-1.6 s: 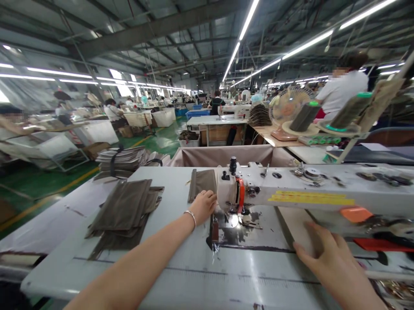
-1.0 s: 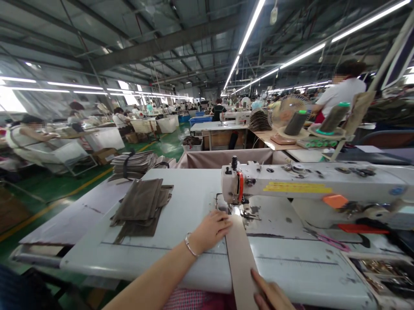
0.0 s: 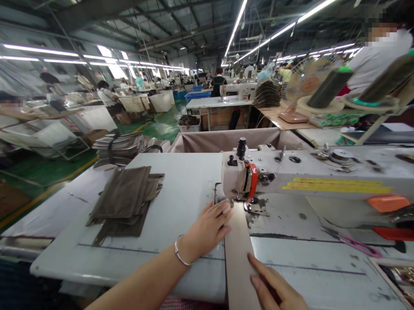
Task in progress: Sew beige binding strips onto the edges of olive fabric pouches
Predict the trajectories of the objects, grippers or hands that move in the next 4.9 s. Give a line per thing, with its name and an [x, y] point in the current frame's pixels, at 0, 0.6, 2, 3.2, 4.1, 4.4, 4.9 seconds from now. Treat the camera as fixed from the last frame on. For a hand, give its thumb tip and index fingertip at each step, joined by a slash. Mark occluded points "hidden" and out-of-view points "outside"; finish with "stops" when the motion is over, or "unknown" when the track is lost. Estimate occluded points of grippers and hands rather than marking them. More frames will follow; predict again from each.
beige rounded strip: [239, 258] [239, 249] [241, 267] [249, 263] [248, 265] [245, 251] [243, 232]
olive fabric pouch: [123, 192] [123, 192] [199, 256] [219, 259] [219, 257] [218, 243] [216, 226]
left hand: [230, 229]/[235, 213] [173, 202]/[176, 191] [197, 213]/[192, 211] [228, 204]/[227, 206] [231, 221]/[234, 214] [237, 303]/[241, 282] [232, 276]/[240, 271]
right hand: [256, 282]/[250, 258] [242, 244]/[235, 227] [244, 230]/[232, 218] [242, 226]/[235, 210] [244, 231]/[234, 217] [251, 266]/[238, 245] [252, 264]/[238, 244]

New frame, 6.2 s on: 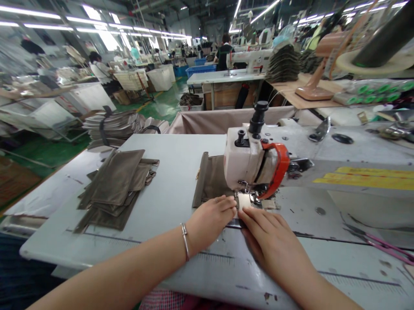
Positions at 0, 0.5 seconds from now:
olive fabric pouch: [213, 181] [211, 172]
left hand: [234, 219]/[240, 214] [231, 207]/[236, 204]
right hand: [248, 231]/[240, 214] [244, 218]/[238, 200]

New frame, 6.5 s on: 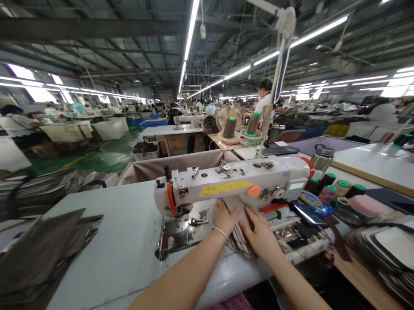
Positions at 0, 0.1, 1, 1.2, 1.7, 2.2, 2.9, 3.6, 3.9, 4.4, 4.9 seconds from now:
stack of beige strips: [241, 231] [238, 225] [231, 225] stops
beige rounded strip: hidden hidden [218, 256] [192, 284] [180, 281] [183, 275] [184, 277] [183, 259] [183, 267] [183, 273] [187, 275]
olive fabric pouch: [40, 250] [40, 250] [40, 250] [40, 250] [40, 250] [40, 250] [40, 250] [40, 240] [34, 234] [127, 281] [147, 278]
right hand: [241, 225]/[244, 210] [243, 225]/[244, 210] [244, 264]/[229, 246] [213, 281]/[194, 266] [194, 265]/[175, 258] [192, 251]/[178, 246] [193, 248]/[178, 244] [196, 251]/[179, 244] [193, 249]/[179, 244] [188, 245]/[176, 236] [187, 244]/[177, 230]

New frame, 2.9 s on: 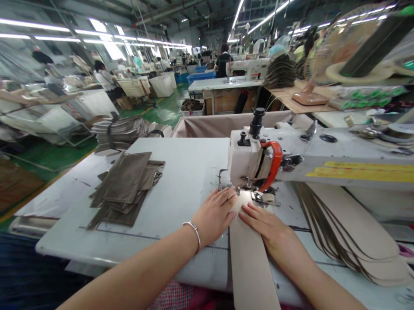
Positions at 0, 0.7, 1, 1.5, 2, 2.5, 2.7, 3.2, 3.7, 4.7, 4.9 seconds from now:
beige rounded strip: [249, 254] [244, 233] [246, 244] [248, 251] [255, 255] [256, 251] [256, 251] [256, 250] [255, 246] [248, 212] [248, 207]
olive fabric pouch: [124, 177] [124, 171] [118, 165] [196, 241] [217, 248] [225, 245] [225, 245] [224, 243] [224, 239] [221, 202] [219, 197]
left hand: [236, 215]/[241, 199] [137, 184]/[139, 176] [130, 176]/[135, 168] [217, 199]/[220, 192] [233, 199]/[234, 199] [234, 193]/[233, 196] [234, 192]/[233, 195] [239, 212]/[241, 202] [237, 232]/[242, 211] [237, 253]/[245, 249] [236, 241]/[244, 239]
right hand: [259, 227]/[241, 215] [259, 229]/[242, 216] [258, 228]/[242, 216] [252, 220]/[238, 206] [252, 220]/[240, 200] [253, 219]/[241, 199] [252, 219]/[241, 200] [253, 222]/[240, 205] [255, 233]/[243, 214] [260, 257]/[246, 236] [261, 251]/[245, 231]

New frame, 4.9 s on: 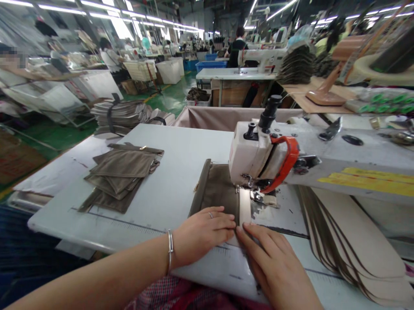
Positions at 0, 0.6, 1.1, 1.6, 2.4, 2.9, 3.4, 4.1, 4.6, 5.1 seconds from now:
beige rounded strip: [245, 207] [244, 195] [240, 191] [242, 192] [241, 191] [218, 135] hidden hidden hidden hidden
olive fabric pouch: [215, 193] [216, 175] [215, 165] [216, 163] [214, 162] [201, 131] hidden hidden hidden hidden
beige rounded strip: [362, 234] [362, 234] [362, 234] [362, 234] [362, 234] [301, 243] [252, 249] [241, 251] [234, 237] [237, 246]
left hand: [228, 240]/[237, 239] [231, 214]/[238, 212] [232, 197]/[238, 197] [230, 196]/[237, 193] [226, 194]/[237, 194] [220, 181]/[226, 174] [235, 222]/[241, 209] [232, 217]/[240, 202] [177, 174]/[188, 167] [138, 148]/[140, 142]
right hand: [253, 252]/[239, 231] [246, 227]/[238, 208] [244, 218]/[239, 199] [243, 216]/[238, 198] [296, 228]/[289, 213] unknown

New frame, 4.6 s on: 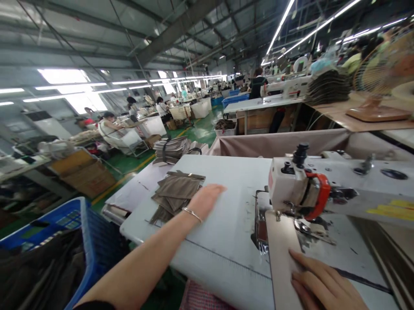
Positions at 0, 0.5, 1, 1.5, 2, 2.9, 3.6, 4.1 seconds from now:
beige rounded strip: [284, 265] [288, 275] [293, 285] [294, 290] [308, 296] [309, 298] [310, 297] [299, 272]
olive fabric pouch: [180, 185] [181, 184] [209, 224] [238, 271] [263, 279] [265, 278] [267, 273] [262, 257]
left hand: [220, 197]/[228, 191] [190, 175]/[192, 170] [221, 205]/[224, 191] [251, 213]/[254, 215] [272, 220]/[274, 222] [272, 214]/[272, 217] [279, 232]/[283, 226] outside/[294, 305]

